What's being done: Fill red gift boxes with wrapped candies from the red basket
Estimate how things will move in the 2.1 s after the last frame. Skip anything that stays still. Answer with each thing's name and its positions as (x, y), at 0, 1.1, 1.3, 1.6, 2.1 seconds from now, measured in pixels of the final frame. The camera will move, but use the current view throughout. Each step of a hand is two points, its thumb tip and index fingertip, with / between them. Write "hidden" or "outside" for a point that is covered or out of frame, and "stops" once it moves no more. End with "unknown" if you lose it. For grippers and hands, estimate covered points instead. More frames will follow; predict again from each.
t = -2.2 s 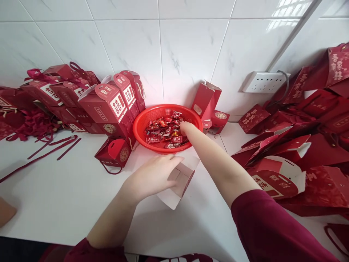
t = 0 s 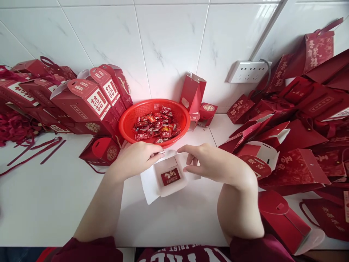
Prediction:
red double-happiness gift box: (169, 173) (174, 166) stops
red candy packet with round emblem: hidden hidden hidden (145, 129) (153, 123)
left hand: (164, 154)/(155, 162) (146, 140)/(153, 127) (148, 135)/(149, 130) (151, 132)/(150, 130) (153, 117)/(153, 122)
right hand: (187, 166)/(177, 154) (191, 146)/(189, 142) stops

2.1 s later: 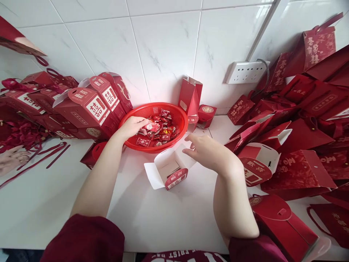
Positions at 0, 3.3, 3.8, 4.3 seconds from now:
red candy packet with round emblem: (150, 127) (167, 170) stops
left hand: (150, 121)/(151, 126) outside/(194, 243) (183, 202)/(192, 203) (115, 198)/(132, 183)
right hand: (186, 148)/(184, 144) (194, 138)/(199, 133) (200, 135)/(197, 132) (147, 198)/(138, 199)

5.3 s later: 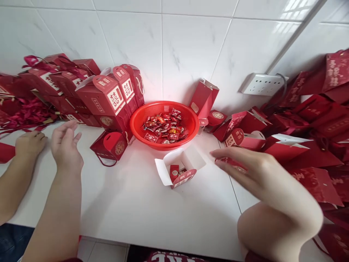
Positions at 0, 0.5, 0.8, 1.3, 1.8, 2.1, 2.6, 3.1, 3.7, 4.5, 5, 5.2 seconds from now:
red double-happiness gift box: (179, 168) (186, 166) (190, 171) (185, 169) (182, 165) (187, 168) (186, 168) (184, 166) (184, 164) (187, 163) (187, 170) (187, 170)
red and white wrapped candy: hidden hidden hidden (176, 135) (179, 129) (198, 149) (190, 157) (183, 166) hidden hidden hidden hidden
left hand: (81, 126)/(80, 119) (180, 184)/(183, 183) (173, 180)/(181, 181) (172, 179)/(179, 178) (172, 174)/(180, 174) (176, 178)/(182, 180) (175, 176)/(183, 178) (176, 175)/(164, 155) (174, 175)/(177, 163) (179, 184)/(184, 175) (177, 182)/(182, 171) (177, 181)/(184, 172)
right hand: (223, 161)/(215, 155) (260, 153)/(258, 151) (190, 128)/(186, 129) (176, 139)/(179, 137) (180, 135)/(181, 136) (199, 156)/(191, 153) (198, 157)/(191, 157) (193, 161)/(194, 161) (182, 177)/(185, 177) (188, 150)/(185, 147) (187, 153)/(183, 156) (190, 160)/(180, 156)

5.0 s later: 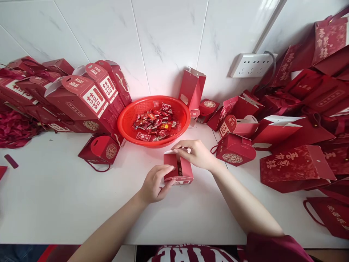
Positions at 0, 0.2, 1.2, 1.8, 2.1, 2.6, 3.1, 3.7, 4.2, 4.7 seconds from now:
red double-happiness gift box: (178, 167) (179, 167) (177, 172) (96, 153) (76, 145) (86, 142) (87, 141) (81, 138) stops
small red floral gift box: (223, 114) (223, 114) (223, 114) (223, 114) (223, 114) (223, 114) (223, 114) (223, 114) (225, 106) (221, 117)
left hand: (171, 180)/(173, 169) (170, 179)/(176, 169) (174, 186)/(179, 169) (92, 160)/(78, 144) (80, 142)/(60, 134) (89, 140)/(74, 132) (94, 139)/(75, 131) (144, 154)/(139, 144) (178, 178)/(185, 166) (177, 178)/(184, 167)
right hand: (176, 150)/(173, 154) (181, 157)/(171, 154) (183, 166)/(176, 168) (204, 155)/(195, 151) (206, 157)/(197, 152) (206, 155)/(198, 150) (209, 153)/(203, 148) (203, 141)/(198, 139) (212, 106)/(211, 103) (221, 106)/(221, 106)

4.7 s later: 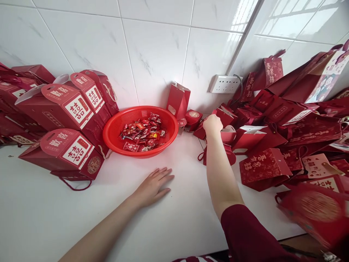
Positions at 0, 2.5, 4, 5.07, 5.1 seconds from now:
small red floral gift box: (206, 127) (162, 175) (152, 177) (154, 175) (156, 175)
red patterned wrapped candy: hidden hidden (152, 141) (165, 140) (165, 143)
right hand: (205, 118)/(205, 118) (175, 162)/(181, 167) (156, 144)/(149, 141) (161, 147)/(155, 141) (163, 150)/(157, 143)

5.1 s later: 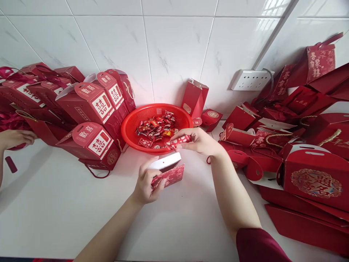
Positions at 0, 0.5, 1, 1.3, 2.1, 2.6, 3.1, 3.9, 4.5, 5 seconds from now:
small red floral gift box: (168, 172) (169, 181) (166, 177) (164, 172) (163, 172) (162, 171) (162, 172) (165, 172) (168, 173) (169, 173)
red patterned wrapped candy: (179, 140) (180, 175) (173, 175) (169, 175) hidden hidden hidden hidden (167, 176) (167, 176)
red candy packet with white label: hidden hidden hidden hidden hidden hidden (173, 130) (178, 148) (182, 141) (182, 139)
left hand: (161, 177)/(160, 175) (164, 185)/(164, 184) (170, 191)/(169, 189) (168, 189)/(169, 184) (156, 175)/(157, 175) (155, 174)/(156, 172) (155, 174)/(156, 172) (157, 178)/(160, 177) (161, 185)/(165, 185) (161, 185)/(162, 188)
right hand: (177, 148)/(171, 140) (182, 178)/(181, 180) unknown

